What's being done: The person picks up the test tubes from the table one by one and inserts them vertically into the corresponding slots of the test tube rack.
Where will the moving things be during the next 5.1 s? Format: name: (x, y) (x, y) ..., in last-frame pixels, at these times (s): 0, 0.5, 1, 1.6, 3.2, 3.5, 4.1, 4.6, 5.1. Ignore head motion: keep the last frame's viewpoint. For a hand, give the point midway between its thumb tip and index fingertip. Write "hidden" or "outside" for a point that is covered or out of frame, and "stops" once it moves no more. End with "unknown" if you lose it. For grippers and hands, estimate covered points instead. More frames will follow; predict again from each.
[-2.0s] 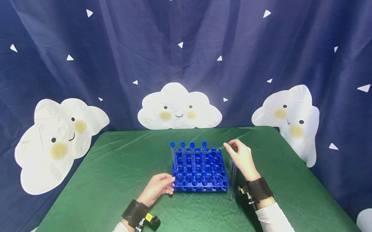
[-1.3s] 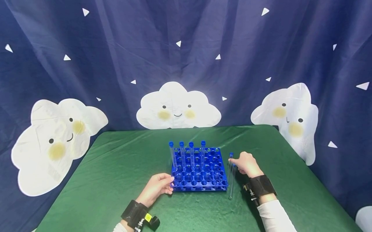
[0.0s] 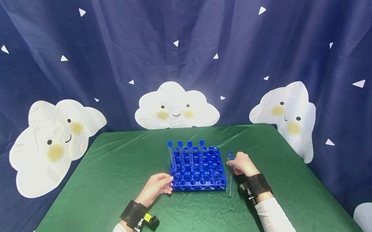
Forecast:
clear test tube with blue cap: (231, 179) (234, 175) (238, 166) (235, 148) (211, 155) stops
right hand: (230, 166) (234, 161) (239, 149) (236, 136) (211, 145) (211, 146) (211, 146) (222, 139) (230, 145)

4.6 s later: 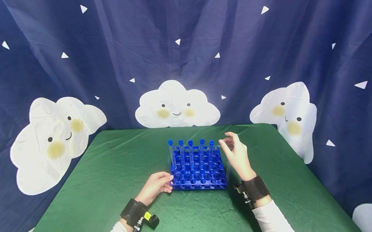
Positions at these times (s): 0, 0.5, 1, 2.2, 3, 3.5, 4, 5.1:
clear test tube with blue cap: (228, 169) (228, 169) (228, 169) (230, 168) (233, 156) (231, 150) (225, 146) (221, 155)
right hand: (223, 138) (230, 144) (229, 157) (231, 162) (233, 147) (233, 142) (227, 141) (223, 151)

